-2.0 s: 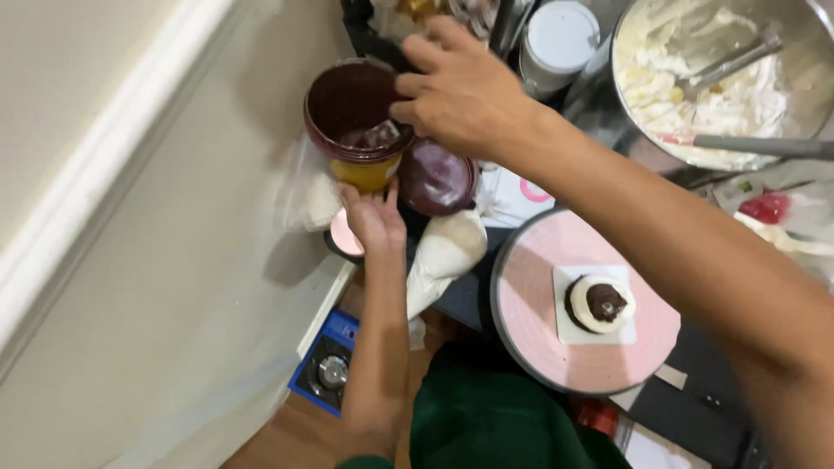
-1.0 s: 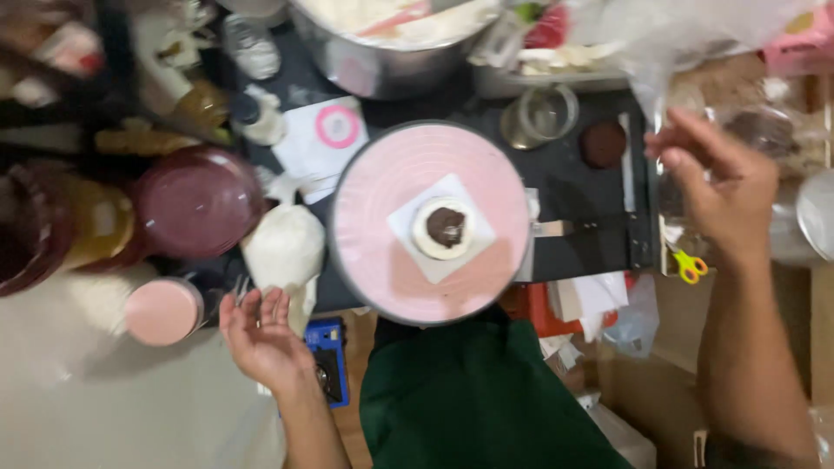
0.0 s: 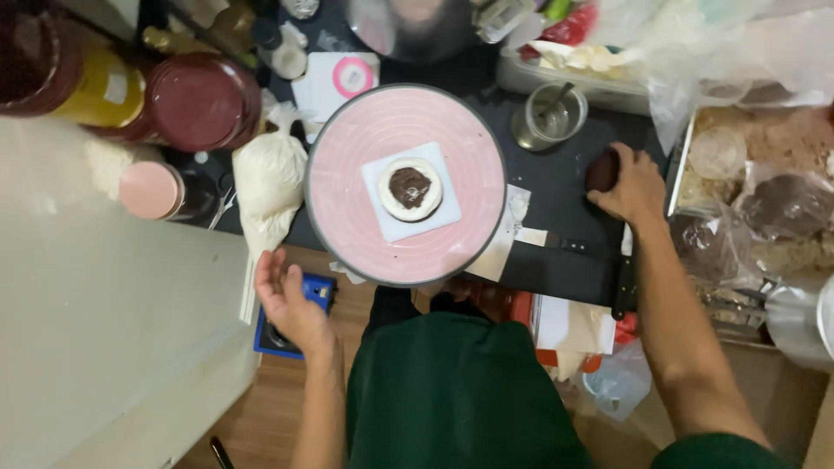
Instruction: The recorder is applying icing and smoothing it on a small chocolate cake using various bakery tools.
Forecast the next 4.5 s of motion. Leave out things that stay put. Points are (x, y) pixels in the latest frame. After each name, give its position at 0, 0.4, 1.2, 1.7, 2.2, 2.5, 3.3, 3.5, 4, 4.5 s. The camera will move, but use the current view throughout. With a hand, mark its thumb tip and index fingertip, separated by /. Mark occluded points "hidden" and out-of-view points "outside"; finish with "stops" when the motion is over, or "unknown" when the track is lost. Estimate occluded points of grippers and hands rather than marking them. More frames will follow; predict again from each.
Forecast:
round chocolate cake layer: (603, 172) (538, 208) (406, 202) (415, 203) (418, 202) (419, 205) (418, 219) (420, 223) (421, 227) (415, 213)
left hand: (293, 271)/(268, 253) (316, 254)/(288, 234) (323, 251)/(300, 231) (383, 204)/(369, 177) (395, 212)/(384, 189) (396, 214)/(384, 192) (394, 217)/(383, 202) (397, 225)/(387, 209) (399, 230)/(387, 216) (372, 213)/(360, 185)
right hand: (589, 197)/(614, 145) (526, 239)/(541, 173) (411, 240)/(384, 176) (436, 216)/(425, 164) (435, 218)/(431, 163) (436, 221)/(432, 164) (446, 222)/(451, 200) (448, 223)/(450, 202) (448, 224)/(450, 207) (472, 207)/(473, 185)

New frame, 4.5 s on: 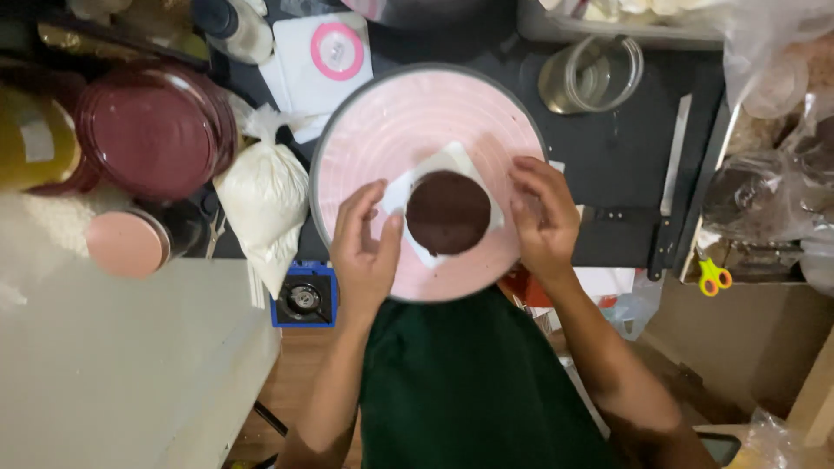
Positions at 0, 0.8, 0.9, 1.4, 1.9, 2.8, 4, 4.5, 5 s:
clear plastic syrup jar: (590, 76) (590, 76) (590, 76) (590, 76) (590, 76) (590, 76) (475, 257) (447, 243) (434, 219)
metal spoon: (610, 65) (610, 65) (610, 65) (610, 65) (610, 65) (610, 65) (515, 326) (487, 316) (491, 296)
left hand: (397, 216)/(380, 185) (430, 215)/(410, 184) (430, 216)/(411, 185) (416, 212)/(400, 178) (408, 214)/(400, 204) (400, 243)/(380, 215) (415, 309)/(451, 252) (380, 294)/(414, 243) (359, 270)/(396, 228)
right hand: (514, 198)/(515, 171) (480, 207)/(485, 167) (480, 208)/(486, 168) (473, 219)/(473, 181) (512, 206)/(509, 209) (624, 74)/(614, 96) (535, 282)/(557, 291) (520, 292)/(520, 294) (559, 257)/(550, 280)

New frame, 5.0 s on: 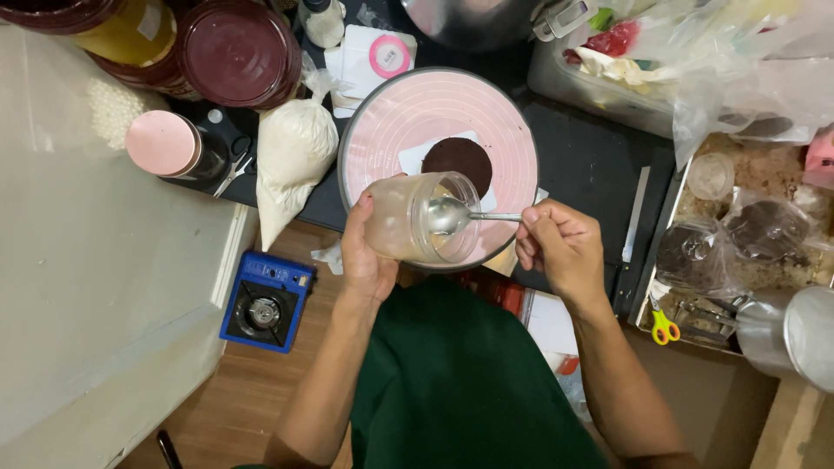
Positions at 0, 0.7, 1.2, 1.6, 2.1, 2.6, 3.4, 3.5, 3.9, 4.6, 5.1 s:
clear plastic syrup jar: (421, 219) (395, 195) (368, 191) (364, 193) (362, 195) (364, 195) (374, 196) (375, 196) (374, 198) (389, 210) (391, 210)
metal spoon: (476, 216) (500, 185) (503, 182) (491, 178) (476, 162) (497, 135) (524, 173) (521, 179) (519, 157) (442, 203) (444, 206)
left hand: (364, 194)/(399, 178) (330, 180)/(365, 165) (299, 180)/(340, 164) (297, 182)/(335, 165) (295, 184)/(334, 168) (299, 186)/(336, 168) (309, 183)/(349, 168) (311, 183)/(350, 169) (312, 186)/(348, 172) (330, 190)/(367, 170) (331, 189)/(367, 170)
right hand: (531, 211)/(522, 234) (562, 187)/(553, 210) (557, 187)/(547, 207) (544, 181)/(534, 203) (526, 166)/(517, 185) (550, 142)/(538, 165) (583, 188)/(568, 206) (577, 194)/(564, 212) (575, 182)/(562, 198) (483, 209)/(480, 225) (501, 203)/(493, 227)

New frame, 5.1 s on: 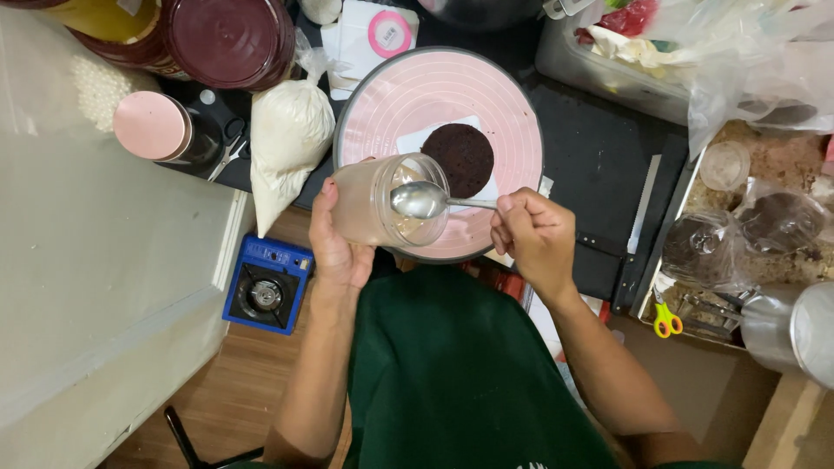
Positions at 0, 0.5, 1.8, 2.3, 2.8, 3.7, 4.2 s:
clear plastic syrup jar: (391, 201) (377, 194) (372, 195) (371, 195) (371, 194) (356, 200) (356, 198)
metal spoon: (446, 201) (510, 152) (541, 133) (531, 171) (515, 187) (487, 160) (504, 115)
left hand: (328, 181)/(366, 161) (310, 181)/(347, 163) (306, 183)/(341, 166) (304, 180)/(340, 164) (303, 182)/(341, 165) (287, 192)/(318, 172) (285, 190)/(321, 171)
right hand: (506, 199)/(497, 224) (577, 161)/(563, 185) (603, 145)/(586, 170) (596, 187)/(579, 208) (579, 202)/(562, 222) (542, 177)/(534, 198) (560, 140)/(548, 165)

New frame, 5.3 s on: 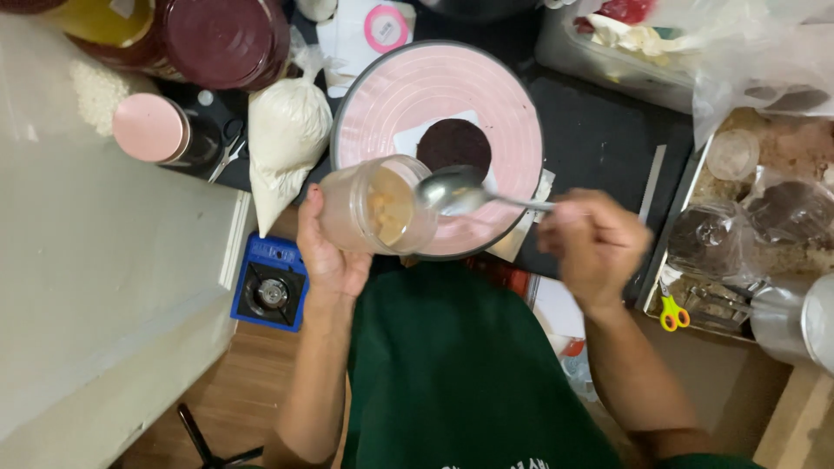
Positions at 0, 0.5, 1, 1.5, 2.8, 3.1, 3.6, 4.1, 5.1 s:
clear plastic syrup jar: (377, 206) (481, 215) (598, 230) (634, 220) (594, 133) stops
metal spoon: (482, 197) (521, 215) (642, 237) (674, 227) (603, 134) (603, 134) (603, 134) hidden hidden
piping bag of white icing: (287, 135) (287, 135) (287, 135) (287, 135) (289, 138) (265, 169) (251, 227) (390, 303) (537, 190)
left hand: (308, 188)/(351, 171) (425, 178)/(461, 169) (553, 185)/(586, 191) (594, 179)/(606, 192) (315, 164)/(250, 137) (301, 197)/(218, 185) (320, 255)/(162, 255) (357, 367)/(367, 175) (506, 250)/(431, 83)
right hand: (569, 202)/(552, 221) (555, 235)/(549, 253) (658, 254)/(648, 263) (688, 244)/(676, 250) (673, 145)/(623, 147) (404, 216)/(398, 149) (263, 160)/(226, 106) (448, 302)/(380, 275) unknown

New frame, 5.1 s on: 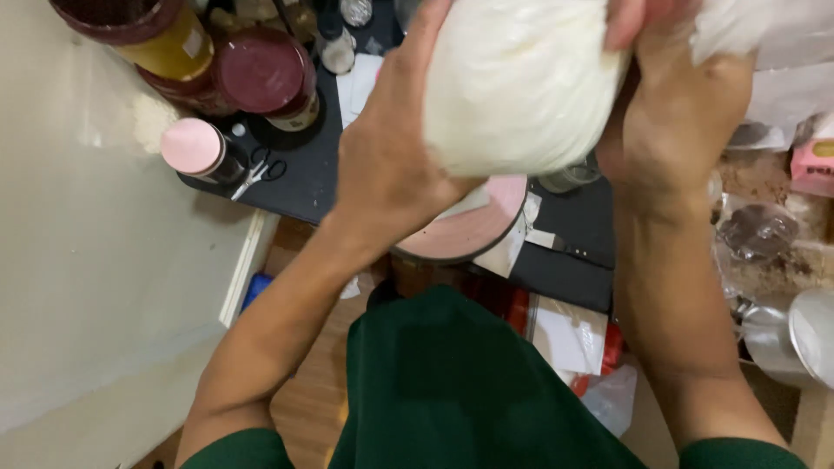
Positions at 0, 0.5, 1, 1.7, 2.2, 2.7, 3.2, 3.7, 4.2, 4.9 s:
piping bag of white icing: (521, 85) (602, 110) (587, 132) (629, 120) (586, 124) (550, 122) (525, 123) (556, 126) (544, 131) (552, 122)
left hand: (503, 181)/(445, 25) (527, 213)/(540, 67) (504, 226)/(538, 109) (576, 195)/(502, 32) (554, 192)/(536, 65) (529, 178)/(515, 79) (509, 167)/(496, 72) (539, 169)/(530, 82) (530, 178)/(515, 80) (542, 156)/(533, 76)
right hand: (804, 0)/(645, 69) (816, 87)/(713, 84) (740, 98)/(669, 61) (716, 77)/(671, 72) (677, 63)/(641, 88) (667, 32)/(633, 80) (639, 39)/(633, 75) (689, 48)/(644, 95) (662, 53)/(619, 92) (663, 51)/(624, 81)

